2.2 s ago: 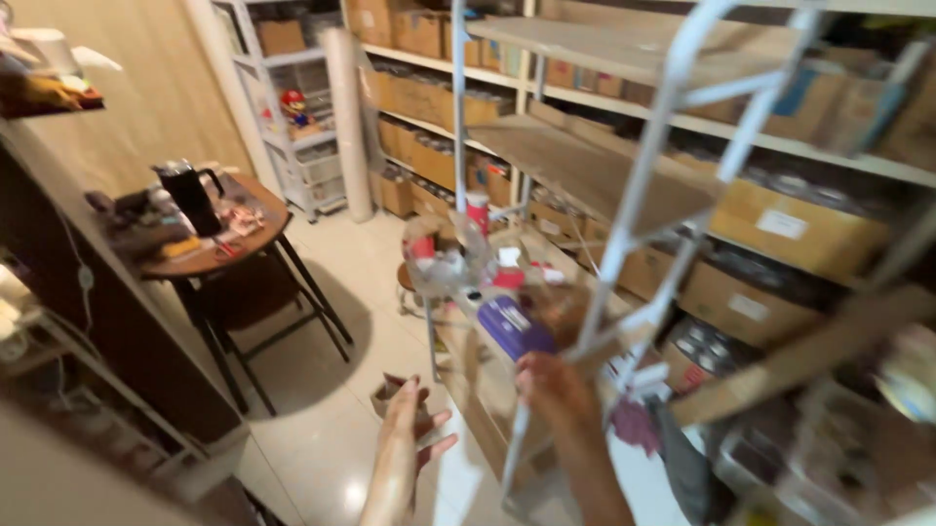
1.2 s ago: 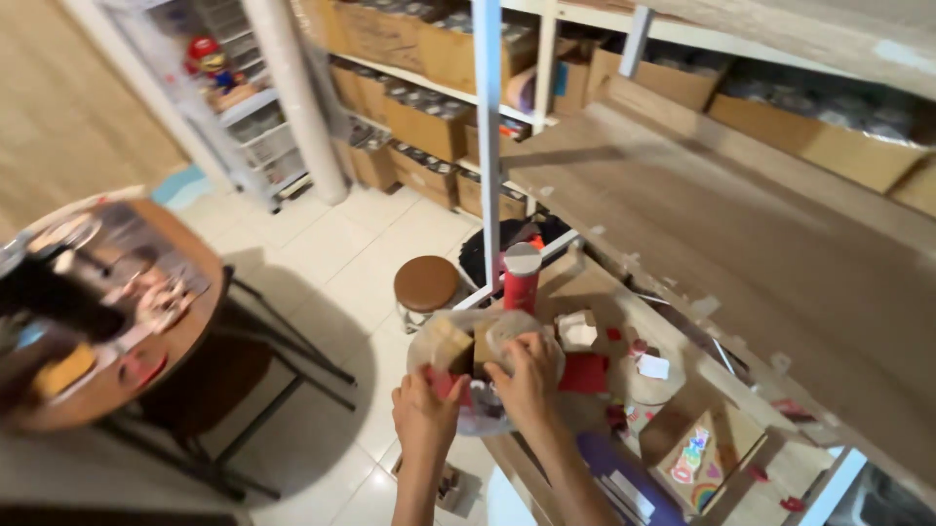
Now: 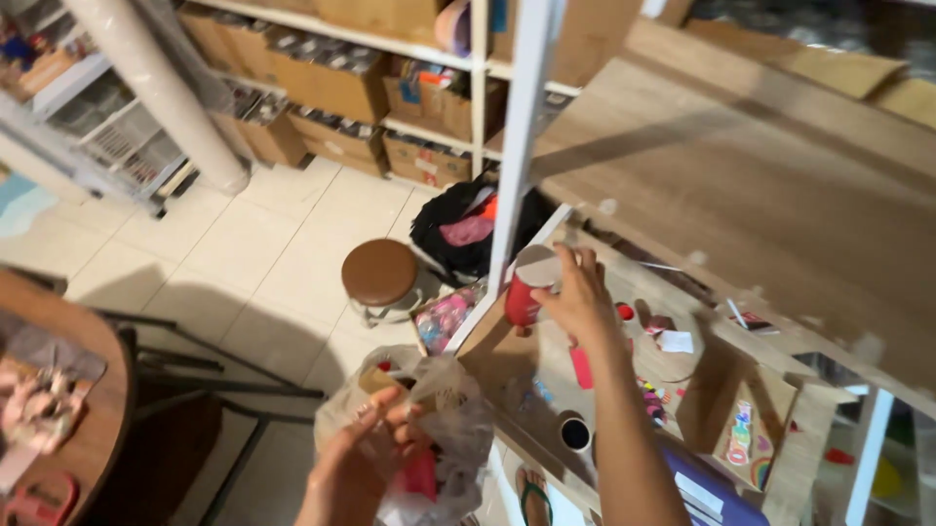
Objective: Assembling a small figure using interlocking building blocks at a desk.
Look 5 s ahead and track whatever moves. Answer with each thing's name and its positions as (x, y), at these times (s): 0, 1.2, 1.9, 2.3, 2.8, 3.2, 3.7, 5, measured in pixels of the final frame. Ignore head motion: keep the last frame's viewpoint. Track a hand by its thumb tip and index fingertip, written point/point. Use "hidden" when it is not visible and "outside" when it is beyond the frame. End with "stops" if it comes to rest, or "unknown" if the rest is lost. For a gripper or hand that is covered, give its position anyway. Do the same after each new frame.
clear plastic bag of items: (409, 435) (296, 377) (230, 339) hidden hidden hidden hidden hidden
small brown block leg piece: (522, 332) (418, 305) (436, 292) (580, 400) outside hidden hidden hidden
left hand: (365, 414)/(397, 392) (257, 367)/(291, 343) unknown
right hand: (533, 290)/(553, 249) (409, 311)/(411, 300) (445, 298)/(440, 283) (599, 418)/(586, 388) outside unknown

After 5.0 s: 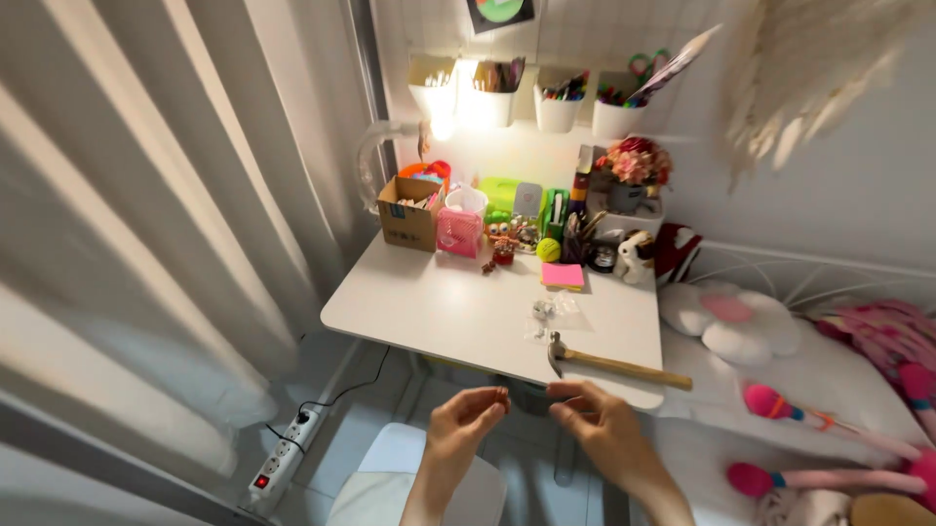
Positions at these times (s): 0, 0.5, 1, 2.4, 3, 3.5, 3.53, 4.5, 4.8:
small brown block leg piece: (502, 394) (473, 307) (485, 281) (473, 288) stops
small brown block cluster: (487, 269) (487, 269) (487, 269) (468, 284) (471, 286) stops
tiny brown block piece: hidden hidden (490, 251) hidden (490, 267) (468, 278) (468, 278) hidden hidden
left hand: (500, 409)/(500, 393) (473, 328)/(472, 321) (482, 310)/(478, 292) (467, 288)/(468, 282) stops
right hand: (554, 414)/(549, 392) (514, 320)/(513, 317) (504, 291)/(502, 287) (490, 276)/(483, 271) (493, 272)/(494, 269) (472, 282)/(472, 280) (473, 282)/(473, 280) (496, 248)/(502, 226) (496, 252)/(505, 235)

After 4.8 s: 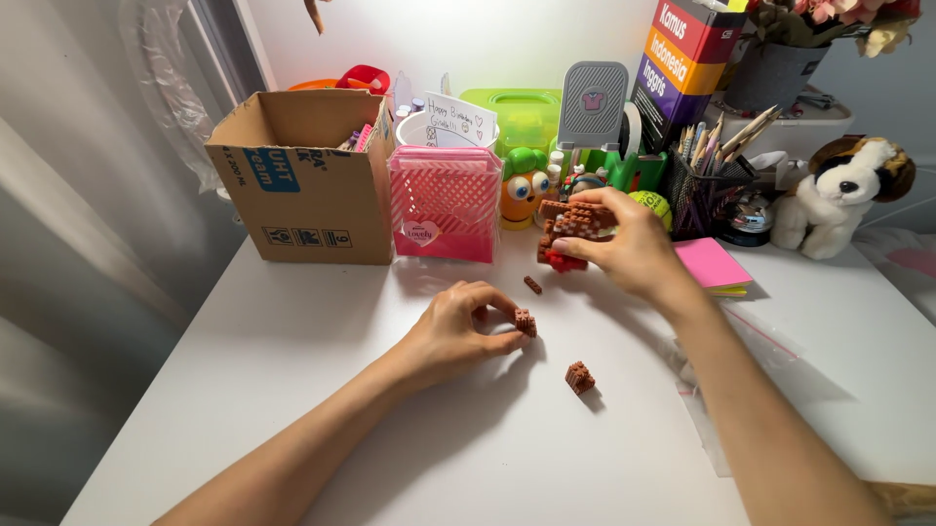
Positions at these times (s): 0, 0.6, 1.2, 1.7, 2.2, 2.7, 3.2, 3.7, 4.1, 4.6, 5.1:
small brown block cluster: (525, 323) (527, 312) (550, 374) (543, 363) (526, 353) (533, 352) (534, 346) (546, 335) (559, 333) (563, 333) (564, 323)
brown and red block figure: (572, 235) (562, 251) (559, 255) (580, 249) (583, 278) (580, 278) (574, 297) (583, 280) (590, 284) (590, 283) (592, 275)
left hand: (520, 339)/(516, 322) (521, 324)/(526, 311) (518, 329)/(523, 315) (544, 384)/(550, 354) (530, 368)/(529, 348) (535, 371)/(532, 347) (530, 361)/(529, 344) (541, 348)/(553, 331) (550, 341)/(566, 330) (550, 338)/(569, 334) (552, 324)/(568, 322)
right hand: (559, 248)/(573, 205) (560, 240)/(556, 223) (550, 249)/(555, 225) (570, 245)/(580, 218) (569, 304)/(584, 243) (571, 298)/(575, 253) (567, 316)/(567, 272) (584, 265)/(565, 251) (585, 257)/(562, 249) (584, 255)/(562, 249) (587, 251)/(566, 243)

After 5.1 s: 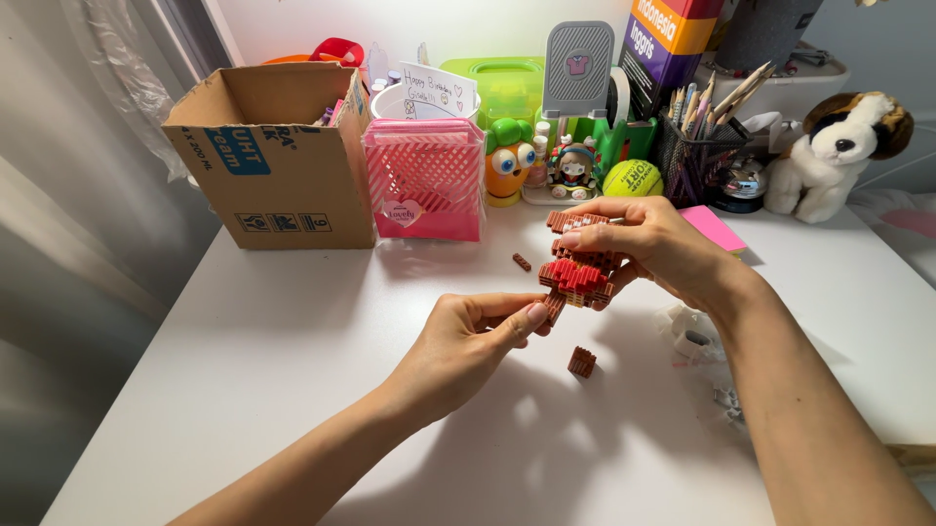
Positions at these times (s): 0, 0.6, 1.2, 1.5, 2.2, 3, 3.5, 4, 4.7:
small brown block cluster: (553, 308) (552, 294) (549, 299) (546, 301) (542, 299) (523, 288) (528, 292) hidden hidden
brown and red block figure: (581, 260) (584, 250) (578, 253) (575, 255) (572, 255) (558, 251) (566, 249) (529, 285) (515, 290)
left hand: (541, 309)/(557, 307) (538, 298)/(549, 285) (536, 305)/(544, 287) (533, 306)/(542, 286) (529, 304)/(529, 284) (512, 286)/(519, 273) (520, 297)/(524, 282) (513, 343)/(515, 279) (505, 310)/(521, 284)
right hand: (575, 235)/(554, 228) (582, 229)/(560, 212) (571, 245)/(554, 213) (568, 244)/(551, 214) (568, 243)/(550, 219) (565, 231)/(536, 219) (562, 242)/(541, 217) (520, 319)/(512, 257) (576, 343)/(585, 284)

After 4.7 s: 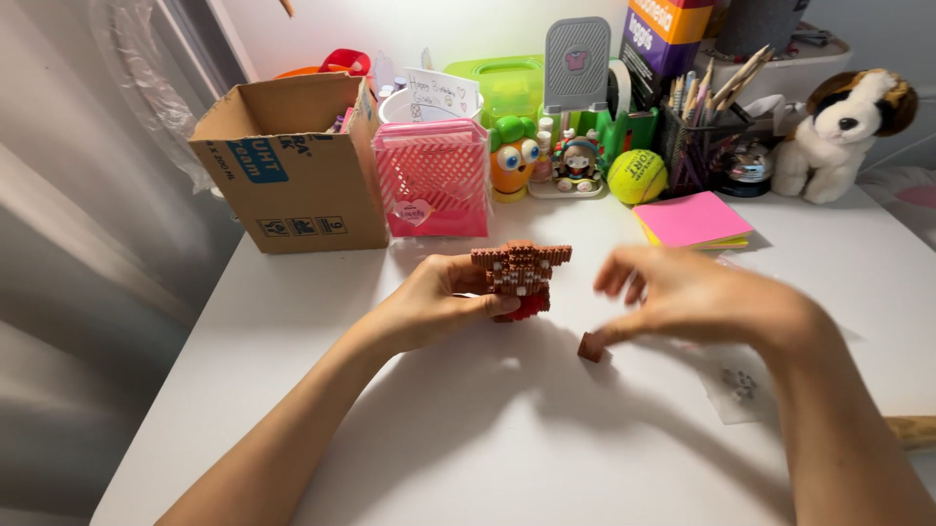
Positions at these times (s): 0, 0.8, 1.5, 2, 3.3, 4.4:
small brown block leg piece: (591, 348) (551, 292) (537, 291) (537, 288) (536, 289) hidden
brown and red block figure: (519, 281) (509, 241) (505, 236) (504, 242) (503, 239) (513, 269)
left hand: (509, 301)/(525, 275) (504, 253)/(523, 255) (500, 248)/(519, 251) (501, 249)/(521, 254) (500, 255)/(520, 252) (509, 289)/(522, 271)
right hand: (580, 334)/(591, 274) (552, 303)/(563, 288) (552, 284)/(546, 274) (557, 286)/(545, 278) (551, 276)/(549, 270) (558, 285)/(550, 247)

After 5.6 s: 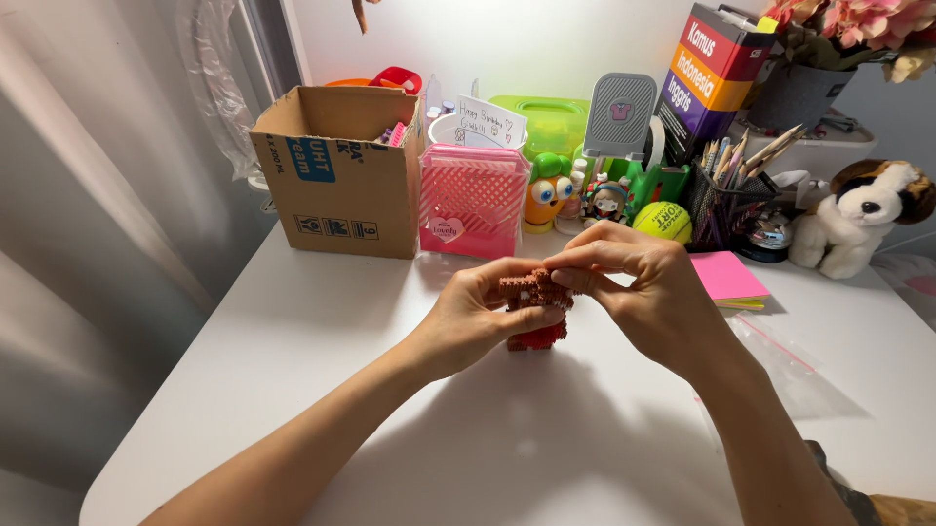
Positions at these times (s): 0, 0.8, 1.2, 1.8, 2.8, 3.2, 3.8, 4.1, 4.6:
thin brown block strip: (547, 273) (540, 274) (538, 273) (541, 277) (580, 242) (584, 253) (593, 256) (583, 271) (586, 272)
left hand: (550, 310)/(557, 272) (541, 309)/(552, 283) (540, 311)/(554, 285) (541, 314)/(552, 285) (538, 310)/(547, 285) (524, 348)/(532, 268) (512, 348)/(531, 301) (516, 343)/(528, 283) (517, 339)/(526, 289)
right hand: (567, 283)/(547, 265) (565, 284)/(540, 266) (584, 291)/(537, 264) (595, 287)/(540, 268) (595, 253)/(590, 234) (595, 265)/(590, 248) (600, 264)/(595, 252) (593, 278)/(588, 269) (595, 282)/(591, 272)

